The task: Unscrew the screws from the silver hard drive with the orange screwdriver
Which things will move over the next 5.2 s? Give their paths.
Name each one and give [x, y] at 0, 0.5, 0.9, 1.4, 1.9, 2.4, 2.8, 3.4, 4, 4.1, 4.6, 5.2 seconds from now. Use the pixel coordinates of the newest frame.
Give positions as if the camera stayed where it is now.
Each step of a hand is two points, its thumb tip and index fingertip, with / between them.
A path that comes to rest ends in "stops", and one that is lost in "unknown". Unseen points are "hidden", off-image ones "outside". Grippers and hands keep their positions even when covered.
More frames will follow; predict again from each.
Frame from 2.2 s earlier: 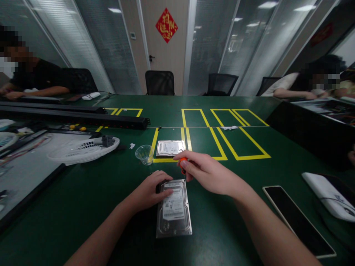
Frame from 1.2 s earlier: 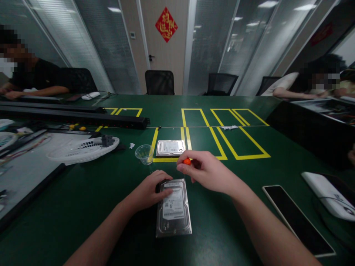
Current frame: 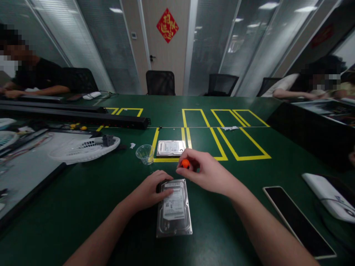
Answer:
right hand: [179, 171]/[181, 169] [173, 174]/[173, 171] [175, 170]/[174, 169] [181, 157]/[175, 160] [182, 164]/[181, 166] [179, 160]/[179, 168] [179, 161]/[176, 163] [176, 168]/[177, 170] [175, 168]/[179, 171] [176, 168]/[179, 170] [180, 158]/[176, 165] [181, 163]/[179, 167]

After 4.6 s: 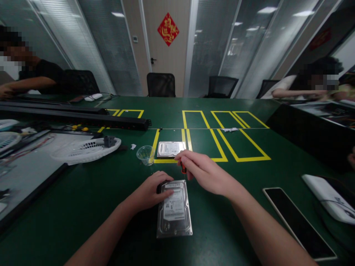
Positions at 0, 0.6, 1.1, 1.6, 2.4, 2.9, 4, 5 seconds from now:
right hand: [180, 159]/[176, 166] [181, 163]/[179, 168] [179, 164]/[176, 166] [177, 169]/[176, 170] [179, 161]/[177, 168] stops

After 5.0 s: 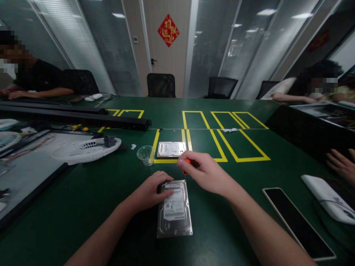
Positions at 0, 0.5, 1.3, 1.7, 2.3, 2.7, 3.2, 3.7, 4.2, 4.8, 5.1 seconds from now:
right hand: [178, 162]/[180, 170] [178, 164]/[180, 169] [177, 167]/[175, 170] [179, 160]/[175, 170] [179, 162]/[178, 167] [181, 157]/[179, 163] [180, 158]/[181, 165] [182, 159]/[184, 161] [185, 154]/[181, 159] [183, 155]/[183, 165] [185, 156]/[182, 160]

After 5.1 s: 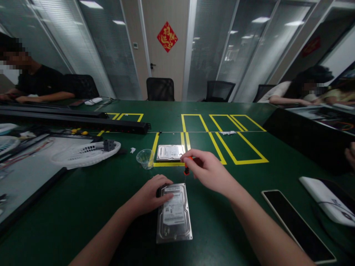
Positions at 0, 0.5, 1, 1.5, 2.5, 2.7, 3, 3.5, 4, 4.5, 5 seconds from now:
right hand: [184, 159]/[181, 163] [182, 162]/[184, 163] [185, 158]/[179, 165] [183, 164]/[188, 163] [182, 164]/[184, 164] [183, 167]/[189, 166] [183, 164]/[180, 159] [181, 162]/[178, 165] [181, 163]/[180, 163] [184, 170]/[188, 167] [180, 166]/[182, 169]

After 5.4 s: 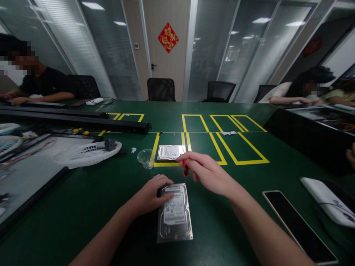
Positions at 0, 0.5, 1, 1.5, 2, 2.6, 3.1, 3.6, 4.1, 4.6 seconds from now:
orange screwdriver: [185, 168] [186, 166] [193, 169] [190, 167] [186, 164] [186, 166] [191, 169] [190, 168] [186, 164] [184, 165]
right hand: [186, 160]/[176, 163] [180, 169]/[183, 168] [184, 171]/[184, 167] [178, 171]/[179, 168] [180, 166]/[177, 162] [179, 169]/[181, 166] [182, 173]/[187, 168] [179, 172]/[177, 166] stops

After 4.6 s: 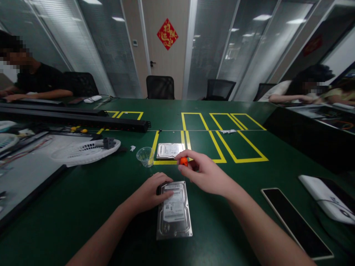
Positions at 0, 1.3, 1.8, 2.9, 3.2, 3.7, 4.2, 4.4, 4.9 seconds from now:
right hand: [179, 168]/[175, 163] [179, 157]/[177, 169] [180, 163]/[182, 164] [180, 159]/[182, 161] [183, 156]/[180, 158] [181, 161]/[183, 161] [182, 158]/[183, 158] [182, 161]/[184, 160] [181, 161]/[180, 161]

